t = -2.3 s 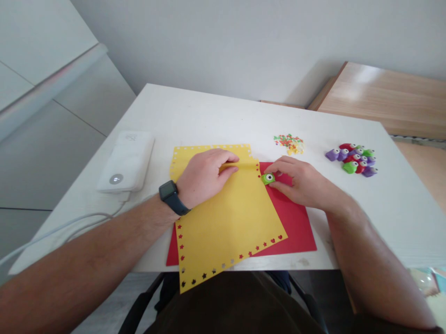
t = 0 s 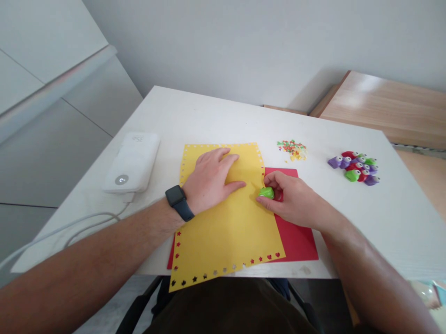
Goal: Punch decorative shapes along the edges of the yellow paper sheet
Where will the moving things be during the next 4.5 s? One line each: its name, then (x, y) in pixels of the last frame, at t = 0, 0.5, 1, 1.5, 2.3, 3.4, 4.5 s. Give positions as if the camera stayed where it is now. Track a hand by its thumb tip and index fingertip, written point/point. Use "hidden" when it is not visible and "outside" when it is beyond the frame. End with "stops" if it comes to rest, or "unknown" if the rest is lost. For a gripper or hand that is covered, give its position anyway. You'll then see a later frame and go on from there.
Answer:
yellow paper sheet: (224, 204) (225, 204) (222, 202) (220, 199) (218, 199) (220, 200) (231, 180)
green craft punch: (267, 194) (267, 194) (266, 190) (266, 187) (262, 186) (266, 183) (281, 172)
left hand: (244, 184)/(238, 159) (242, 180)/(235, 156) (240, 172)/(232, 155) (226, 154)/(211, 135) (227, 154)/(214, 136) (227, 156)/(212, 138) (214, 142)/(201, 131)
right hand: (259, 198)/(265, 188) (259, 198)/(270, 200) (259, 194)/(268, 197) (258, 191)/(265, 194) (261, 185)/(255, 186) (268, 180)/(265, 185) (282, 170)/(280, 176)

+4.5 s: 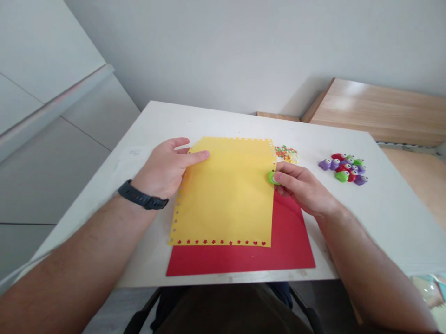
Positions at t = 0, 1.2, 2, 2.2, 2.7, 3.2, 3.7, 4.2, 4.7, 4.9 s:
yellow paper sheet: (226, 187) (222, 171) stops
left hand: (208, 152)/(196, 142) (207, 144)/(202, 134) stops
right hand: (273, 176)/(273, 181) (265, 186)/(263, 181) (264, 186)/(262, 179) (265, 186)/(261, 178) (263, 186)/(259, 178) (262, 185)/(261, 179) (262, 185)/(262, 179) (261, 183)/(262, 177) stops

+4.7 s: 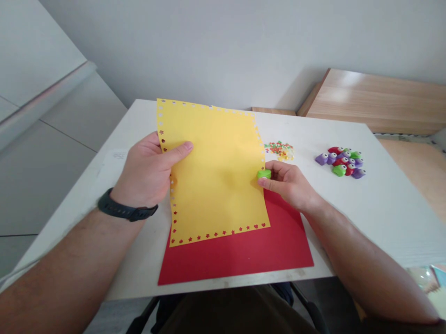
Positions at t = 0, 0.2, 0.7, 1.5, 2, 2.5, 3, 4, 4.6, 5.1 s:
green craft punch: (264, 174) (265, 174) (271, 168) (280, 159) (285, 155) (279, 159) (272, 166) (281, 157) stops
right hand: (256, 182)/(257, 175) (258, 180)/(258, 174) (268, 171)/(265, 166) (284, 151)/(276, 160) (277, 156)/(279, 155) (274, 159)/(273, 158) (266, 170)/(267, 165) (273, 159)/(276, 156) stops

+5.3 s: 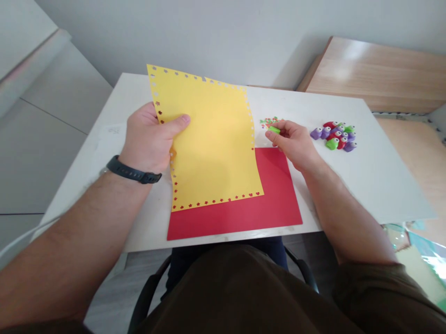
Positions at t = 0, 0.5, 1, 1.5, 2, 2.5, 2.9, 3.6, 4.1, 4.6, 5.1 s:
green craft punch: (274, 131) (274, 131) (268, 136) (262, 143) (262, 144) (262, 145) (261, 147) stops
left hand: (196, 122)/(188, 103) (196, 120)/(188, 102) (193, 118)/(185, 103) (189, 114)/(181, 99) (188, 110)/(181, 97) stops
right hand: (266, 134)/(269, 131) (265, 133)/(269, 130) (262, 138)/(263, 135) (257, 148)/(256, 143) (257, 150)/(256, 145) (256, 151)/(256, 145) (256, 153)/(256, 147) stops

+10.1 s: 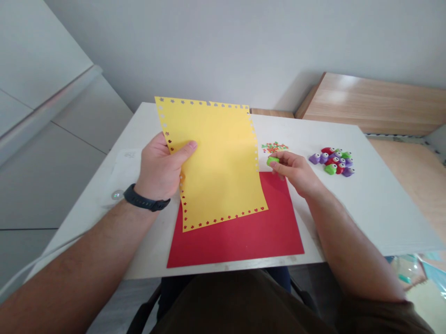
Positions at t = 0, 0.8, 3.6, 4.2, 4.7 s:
yellow paper sheet: (217, 163) (217, 164) (220, 189) stops
green craft punch: (272, 161) (281, 153) hidden hidden hidden
left hand: (200, 143)/(193, 130) (201, 145)/(196, 131) (212, 160)/(207, 151) (215, 160)/(210, 151) (214, 160)/(211, 153)
right hand: (269, 163)/(270, 161) (280, 148)/(281, 155) (310, 152)/(337, 145) (311, 143)/(324, 138) (313, 146)/(330, 136)

